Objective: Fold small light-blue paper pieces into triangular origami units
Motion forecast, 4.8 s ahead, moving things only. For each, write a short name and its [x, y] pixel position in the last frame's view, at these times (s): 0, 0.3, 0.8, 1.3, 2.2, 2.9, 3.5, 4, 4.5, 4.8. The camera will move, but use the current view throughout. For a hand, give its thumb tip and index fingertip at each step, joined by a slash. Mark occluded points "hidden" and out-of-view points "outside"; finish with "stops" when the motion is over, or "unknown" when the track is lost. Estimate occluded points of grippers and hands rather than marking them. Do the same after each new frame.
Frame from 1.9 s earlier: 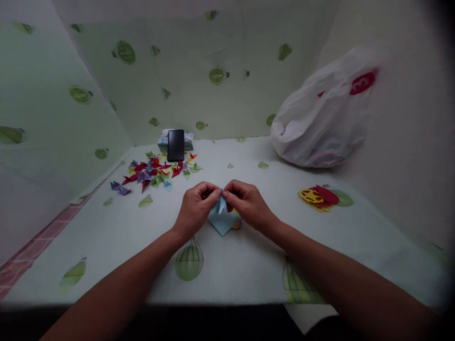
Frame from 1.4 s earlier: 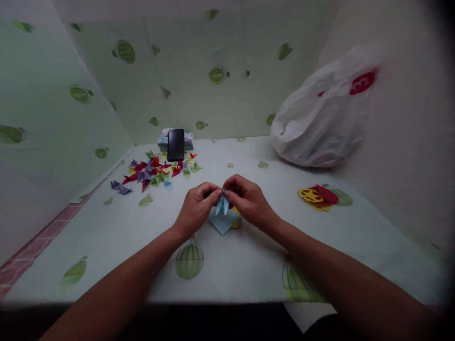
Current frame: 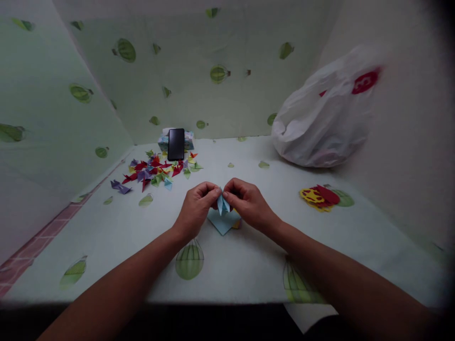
light-blue folded origami paper: [223, 204] [222, 204] [220, 203] [220, 203] [217, 198] [216, 196] [219, 189] [223, 189] stops
left hand: [222, 189]/[222, 195] [223, 189]/[222, 194] [222, 188]/[219, 194] [221, 187]/[218, 193] [212, 183]/[210, 188] [214, 183]/[209, 186] [216, 183]/[207, 186] [226, 190]/[216, 189] [227, 190]/[225, 196] [227, 193]/[219, 196]
right hand: [222, 194]/[227, 199] [223, 194]/[227, 200] [221, 191]/[224, 199] [221, 194]/[226, 200] [217, 198]/[225, 204] [218, 196]/[222, 200] [216, 196]/[216, 195] [224, 186]/[212, 188] stops

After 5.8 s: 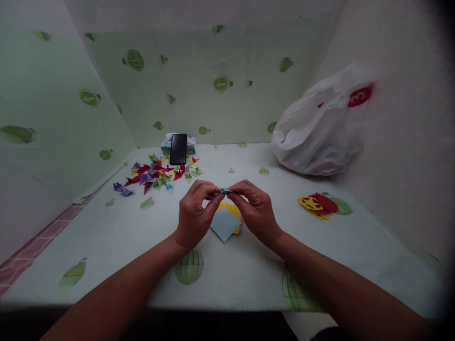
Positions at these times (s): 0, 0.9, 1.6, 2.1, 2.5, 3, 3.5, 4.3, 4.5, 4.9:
left hand: [221, 194]/[222, 195] [218, 197]/[222, 198] [222, 199]/[227, 197] [223, 195]/[220, 194] [226, 195]/[216, 193] [217, 189]/[210, 177] [220, 191]/[217, 183] [227, 193]/[223, 200] stops
right hand: [229, 193]/[225, 196] [228, 197]/[219, 197] [227, 197]/[218, 200] [226, 197]/[218, 201] [223, 198]/[219, 205] [224, 196]/[224, 203] [231, 188]/[232, 197] [236, 180]/[235, 190] [226, 191]/[228, 197] [226, 194]/[231, 201]

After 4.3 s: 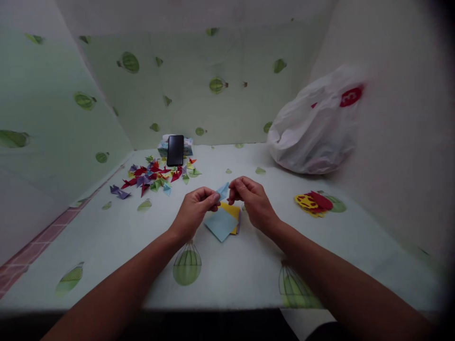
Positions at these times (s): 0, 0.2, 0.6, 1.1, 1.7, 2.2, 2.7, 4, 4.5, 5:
right hand: [232, 181]/[231, 191] [222, 191]/[225, 198] [222, 195]/[227, 201] [221, 197]/[228, 204] [221, 194]/[227, 203] [221, 194]/[228, 203] [221, 192]/[228, 203] [227, 187]/[231, 195] stops

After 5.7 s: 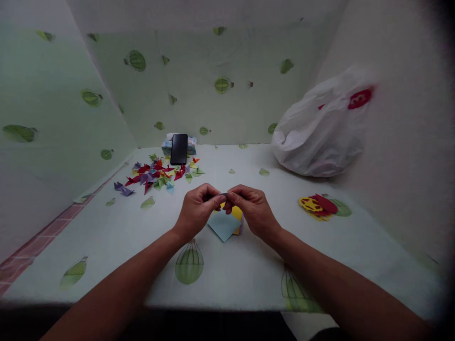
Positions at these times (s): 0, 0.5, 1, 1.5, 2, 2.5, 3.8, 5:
light-blue folded origami paper: [224, 195] [224, 192] [224, 189] [220, 192] [220, 188] [215, 197] [220, 199] [220, 210]
left hand: [227, 196]/[220, 200] [224, 194]/[223, 193] [219, 187]/[219, 191] [215, 183]/[211, 191] [216, 183]/[217, 190] [216, 187]/[212, 197] [220, 188]/[218, 197] [225, 193]/[222, 202]
right hand: [227, 193]/[226, 202] [229, 192]/[225, 197] [230, 190]/[226, 194] [227, 194]/[228, 203] [224, 197]/[224, 205] [218, 205]/[220, 216] [222, 198]/[224, 207] [222, 199]/[226, 212]

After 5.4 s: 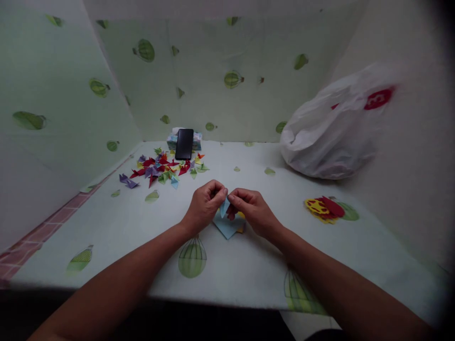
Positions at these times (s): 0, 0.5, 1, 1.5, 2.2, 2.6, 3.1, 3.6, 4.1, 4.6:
light-blue folded origami paper: [225, 206] [227, 195] [230, 190] [230, 193] [230, 188] [232, 187] [234, 189] [233, 189] [232, 192] [229, 191]
right hand: [226, 195]/[229, 208] [228, 194]/[230, 204] [232, 189]/[235, 198] [231, 192]/[235, 204] [244, 179]/[244, 190] [233, 189]/[233, 193] [232, 193]/[236, 198] [231, 192]/[237, 199] [231, 194]/[237, 194] [234, 197]/[233, 198]

